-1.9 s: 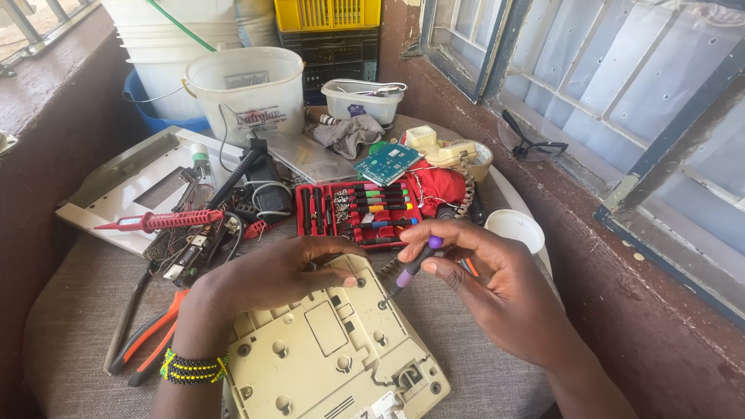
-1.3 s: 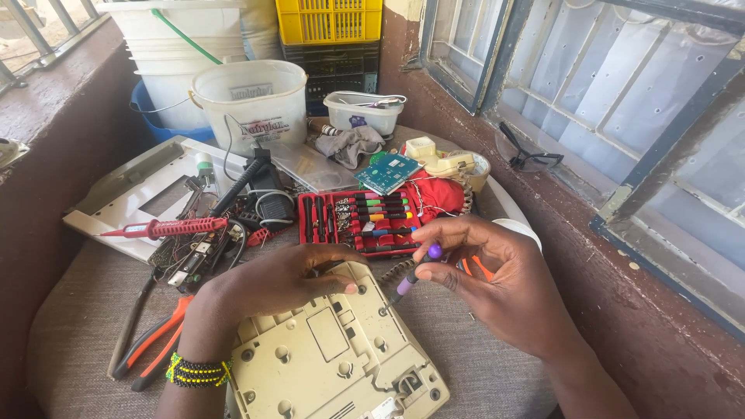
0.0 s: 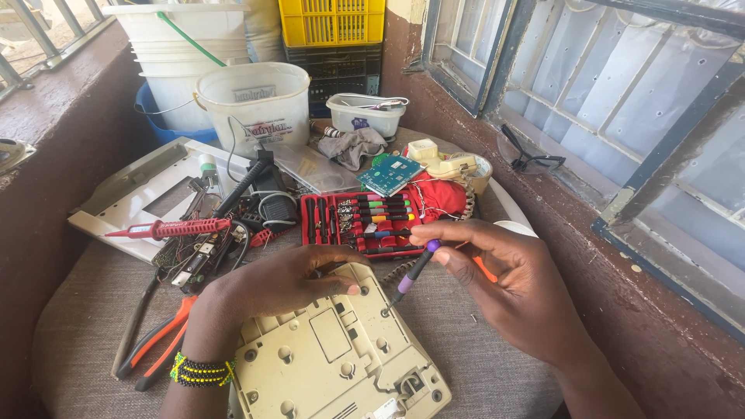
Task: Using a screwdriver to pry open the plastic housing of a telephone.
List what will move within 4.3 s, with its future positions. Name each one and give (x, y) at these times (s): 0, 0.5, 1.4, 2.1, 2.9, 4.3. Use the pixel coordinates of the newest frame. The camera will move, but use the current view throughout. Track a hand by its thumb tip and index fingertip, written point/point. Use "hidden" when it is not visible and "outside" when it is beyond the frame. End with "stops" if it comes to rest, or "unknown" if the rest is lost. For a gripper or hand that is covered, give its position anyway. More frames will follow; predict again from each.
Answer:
left hand: (356, 288)/(366, 268) (357, 287)/(365, 267) (369, 293)/(385, 241) (427, 306)/(414, 294) (420, 304)/(425, 303) (416, 298)/(418, 299)
right hand: (442, 255)/(416, 233) (429, 268)/(421, 233) (430, 263)/(417, 243) (426, 263)/(425, 255) (427, 269)/(409, 251) (417, 262)/(411, 217)

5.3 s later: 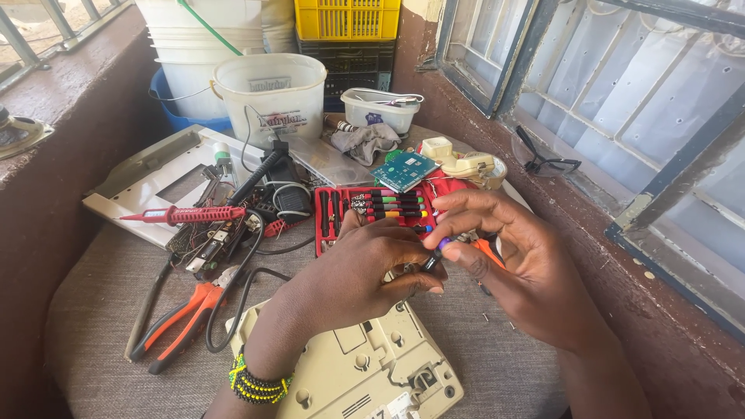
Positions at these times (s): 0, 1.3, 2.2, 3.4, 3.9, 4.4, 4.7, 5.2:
black precision screwdriver with purple cap: (428, 264) (425, 276) (429, 273) (436, 280) (429, 273) (433, 276) (428, 271) (432, 276)
left hand: (440, 287)/(440, 288) (378, 253)/(367, 235) (375, 266)/(363, 271) stops
right hand: (450, 246)/(436, 209) (424, 283)/(408, 277) (427, 281)/(413, 282) (430, 291)/(411, 260) (425, 296)/(408, 277) (431, 284)/(418, 285) (431, 282)/(417, 275) (432, 284)/(402, 268)

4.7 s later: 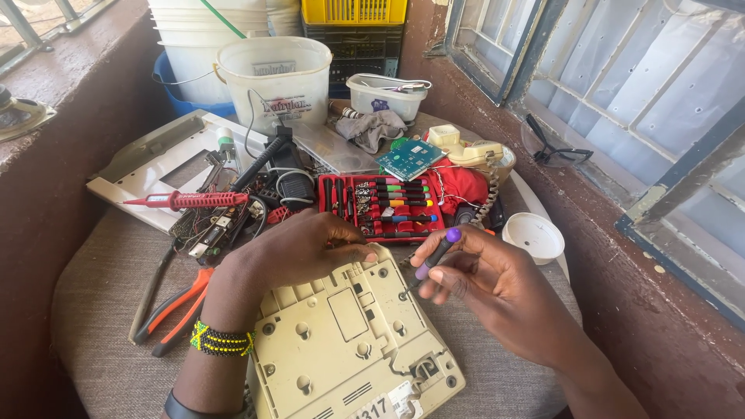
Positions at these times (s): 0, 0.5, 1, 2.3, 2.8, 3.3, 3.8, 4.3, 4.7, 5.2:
black precision screwdriver with purple cap: (431, 262) (435, 267) (433, 267) (453, 272) (442, 263) (438, 268) (436, 258) (438, 268) stops
right hand: (434, 272)/(419, 266) (434, 275)/(404, 258) (426, 286)/(414, 274) (428, 273)/(418, 275) (435, 280)/(426, 264) (427, 282)/(419, 274) (429, 273)/(418, 274) (431, 267)/(415, 274) (430, 282)/(420, 274) (437, 267)/(410, 268)

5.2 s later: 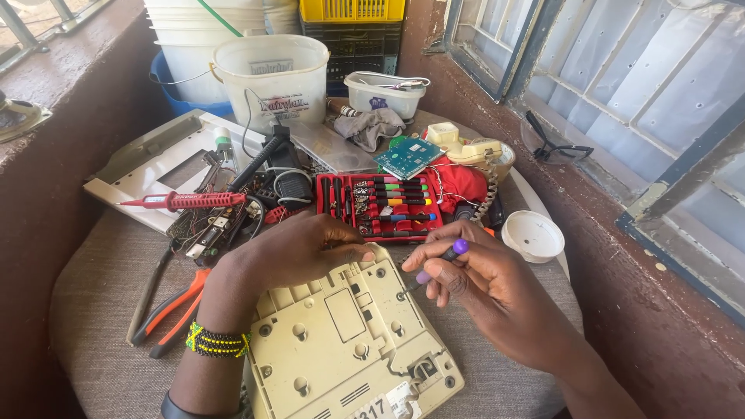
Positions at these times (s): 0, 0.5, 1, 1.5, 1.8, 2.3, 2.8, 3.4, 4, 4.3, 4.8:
left hand: (370, 256)/(376, 258) (371, 255)/(375, 259) (371, 258)/(370, 260) (373, 257)/(365, 261) stops
right hand: (434, 267)/(407, 268) (439, 276)/(414, 264) (423, 279)/(407, 267) (416, 284)/(409, 271) (426, 274)/(407, 264) (425, 270)/(400, 247) (434, 270)/(414, 265) (436, 258)/(427, 259) (422, 280)/(406, 270) (427, 280)/(412, 261) (427, 287)/(418, 275)

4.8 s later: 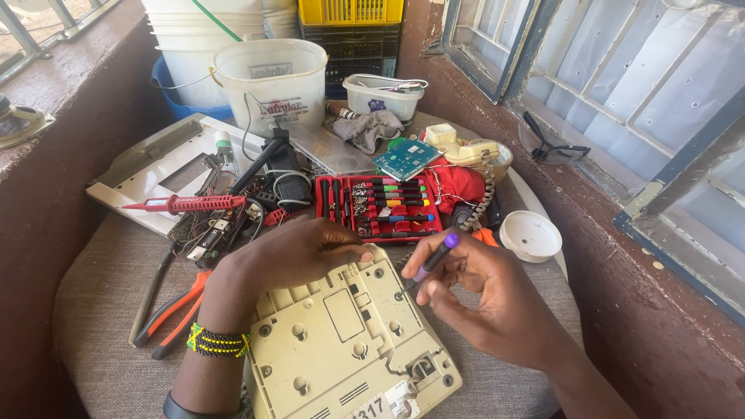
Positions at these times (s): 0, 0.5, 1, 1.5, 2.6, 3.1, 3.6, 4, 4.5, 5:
right hand: (424, 286)/(415, 275) (421, 270)/(407, 253) (420, 282)/(398, 253) (424, 270)/(405, 266) (428, 274)/(420, 268) (424, 273)/(411, 279) (417, 259)/(404, 280) (415, 272)/(401, 270) (419, 268)/(409, 253) (421, 267)/(402, 234)

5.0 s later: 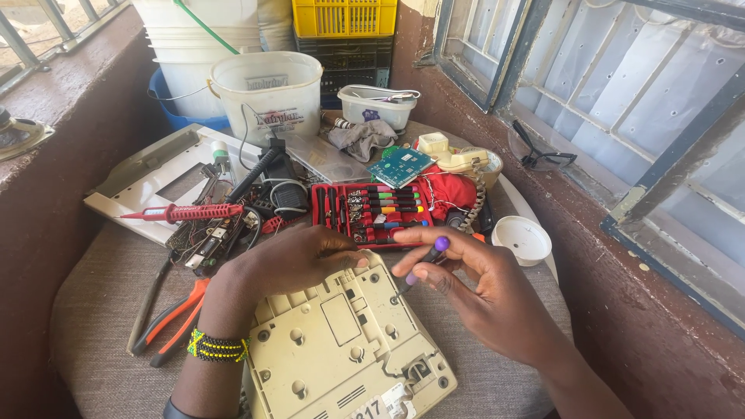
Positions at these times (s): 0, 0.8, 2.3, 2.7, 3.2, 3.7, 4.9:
right hand: (414, 271)/(395, 239) (421, 274)/(410, 262) (419, 278)/(400, 268) (419, 278)/(401, 269) (430, 273)/(407, 287) (412, 281)/(387, 268) (412, 272)/(394, 267)

